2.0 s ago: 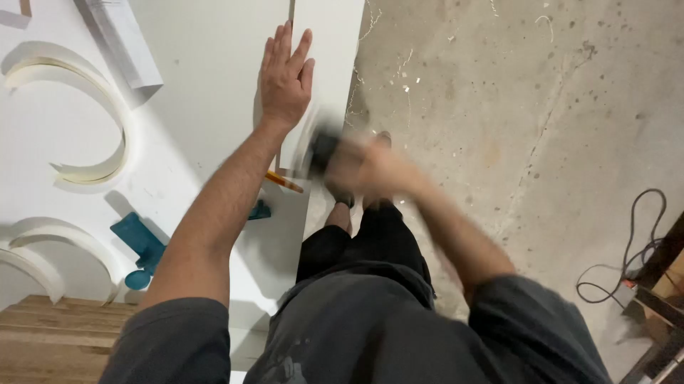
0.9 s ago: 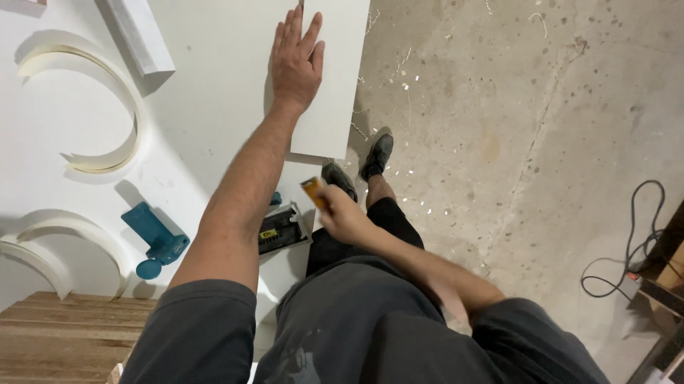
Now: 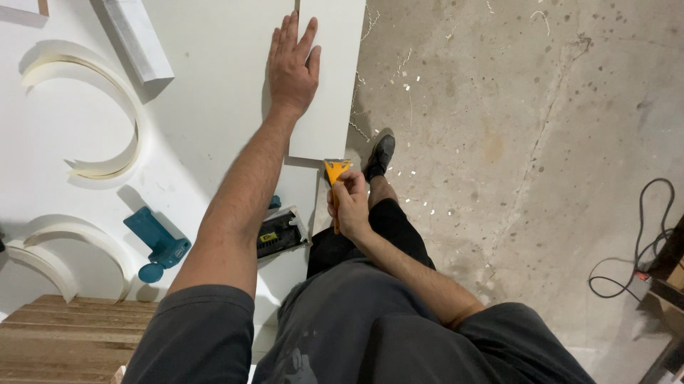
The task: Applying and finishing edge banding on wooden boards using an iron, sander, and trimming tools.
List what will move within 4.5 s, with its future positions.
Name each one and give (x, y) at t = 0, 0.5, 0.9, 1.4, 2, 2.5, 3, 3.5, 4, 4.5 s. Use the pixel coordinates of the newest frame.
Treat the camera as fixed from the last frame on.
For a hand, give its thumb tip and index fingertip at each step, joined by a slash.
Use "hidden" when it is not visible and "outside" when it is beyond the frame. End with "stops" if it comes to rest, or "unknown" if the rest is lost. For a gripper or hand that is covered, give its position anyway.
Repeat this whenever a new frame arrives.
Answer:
long white board: (329, 59) (329, 55) (327, 56) (327, 55) (327, 56) (330, 56) (330, 56) (332, 53) (333, 51) (335, 41)
yellow scraper: (337, 183) (376, 153) (381, 157) (390, 155) (386, 163) (351, 192) (341, 186) (340, 172) (346, 145) (361, 84)
right hand: (336, 182)/(343, 180) (374, 135)/(373, 145) (387, 132)/(385, 138) (388, 133)/(389, 137) (383, 152)/(383, 145) (351, 185)/(343, 179) (340, 179)/(334, 181) (338, 161)/(337, 169) (344, 133)/(342, 140) (360, 70)/(354, 74)

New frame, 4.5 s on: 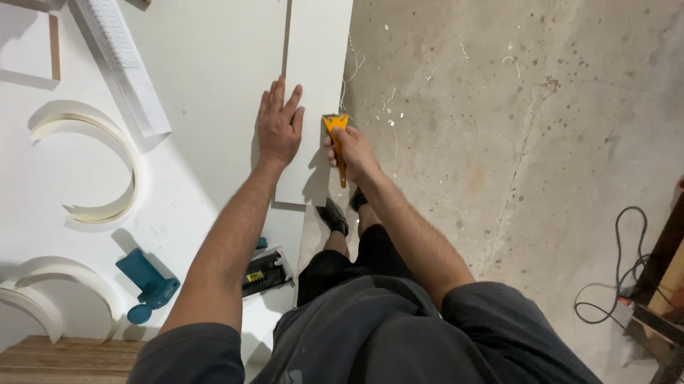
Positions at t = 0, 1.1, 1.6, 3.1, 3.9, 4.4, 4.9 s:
black hand sander: (264, 273) (264, 273) (264, 273) (264, 273) (271, 267) (363, 208) (336, 178)
yellow scraper: (337, 141) (358, 30) (403, 26) (338, 198) (217, 201) stops
right hand: (336, 129)/(331, 131) (355, 13)/(347, 17) (392, 8)/(400, 14) (328, 214)/(314, 199) (250, 302)/(251, 295) (378, 203)/(363, 198) (347, 167)/(341, 176)

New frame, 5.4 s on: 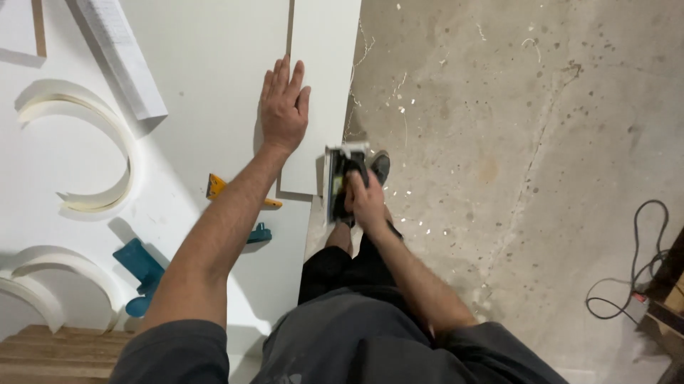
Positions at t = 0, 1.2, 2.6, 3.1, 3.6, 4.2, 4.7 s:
long white board: (318, 94) (318, 95) (318, 78) (317, 80) (316, 79) (317, 81) (317, 86)
black hand sander: (346, 181) (364, 32) (355, 104) (344, 102) (356, 41) (349, 76) (340, 164)
left hand: (306, 88)/(300, 62) (303, 91)/(301, 66) (302, 89)/(302, 65) (296, 86)/(300, 64) (295, 86)/(299, 64) (297, 89)/(300, 66) (290, 89)/(297, 64)
right hand: (355, 173)/(352, 178) (376, 3)/(375, 19) (357, 89)/(365, 93) (349, 89)/(346, 108) (362, 18)/(361, 29) (347, 65)/(355, 65) (345, 160)/(347, 158)

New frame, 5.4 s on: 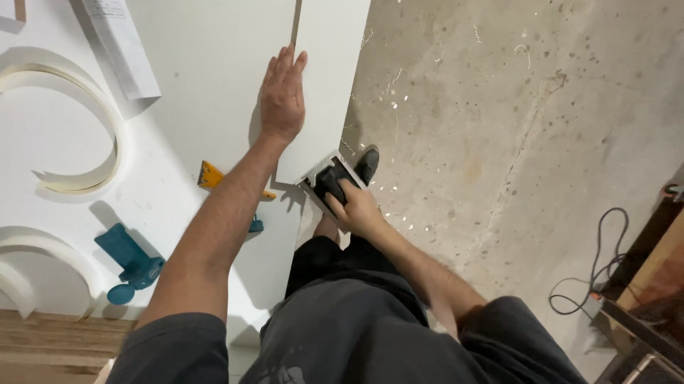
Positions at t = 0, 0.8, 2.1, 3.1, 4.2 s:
black hand sander: (332, 186) (336, 207) (359, 60) (380, 4) (366, 18)
right hand: (331, 188)/(338, 184) (333, 221)/(341, 215) (365, 52)/(363, 56) (366, 16)/(371, 2) outside

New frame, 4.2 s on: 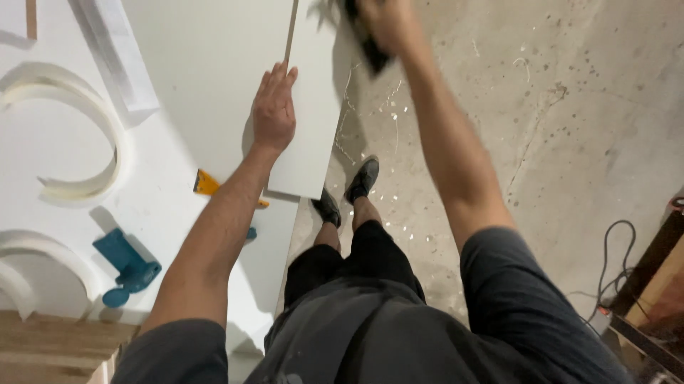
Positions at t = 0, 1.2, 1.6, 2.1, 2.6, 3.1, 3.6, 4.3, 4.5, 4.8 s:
long white board: (316, 91) (331, 84) (308, 65) (291, 77) (289, 67) (296, 59) (298, 57) (188, 38) (107, 56) (70, 42)
black hand sander: (366, 30) (239, 265) stops
left hand: (285, 89)/(295, 68) (312, 89)/(311, 77) (307, 128)/(290, 118) (286, 130)/(270, 127) (277, 171)/(273, 173) (292, 61)/(285, 76) (298, 69)/(262, 84) (229, 192)/(234, 189) (161, 29)/(189, 83) (95, 21)/(145, 48)
right hand: outside (343, 88)/(347, 89) (298, 82)/(328, 94) (296, 26)/(276, 12) outside (296, 40)/(274, 28) (318, 33)/(283, 24) outside outside outside

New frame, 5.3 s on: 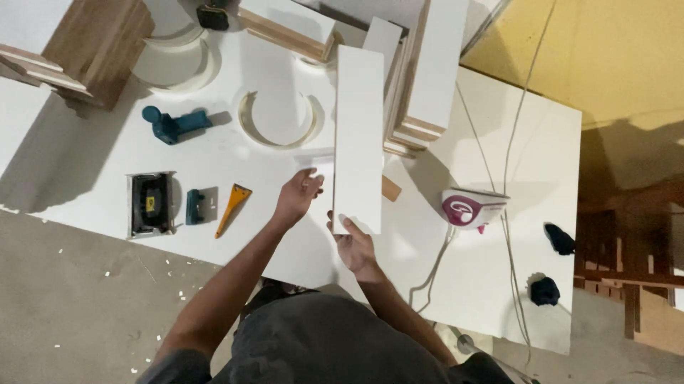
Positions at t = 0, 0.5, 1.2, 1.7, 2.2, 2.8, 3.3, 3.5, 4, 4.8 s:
long white board: (359, 139) (367, 80) (366, 60) (368, 98) stops
left hand: (323, 177)/(315, 172) (248, 209)/(242, 220) (234, 197)/(230, 208) (286, 234)/(285, 200) (390, 296)/(394, 252) (221, 368)/(213, 371) outside outside/(123, 339) (286, 292)/(294, 289) (315, 232)/(316, 248)
right hand: (345, 218)/(339, 210) (348, 133)/(346, 130) (350, 112)/(347, 120) (316, 254)/(317, 258) (425, 325)/(418, 329) (321, 236)/(346, 205) outside (149, 336)/(152, 327) (324, 226)/(328, 215) (428, 96)/(456, 81)

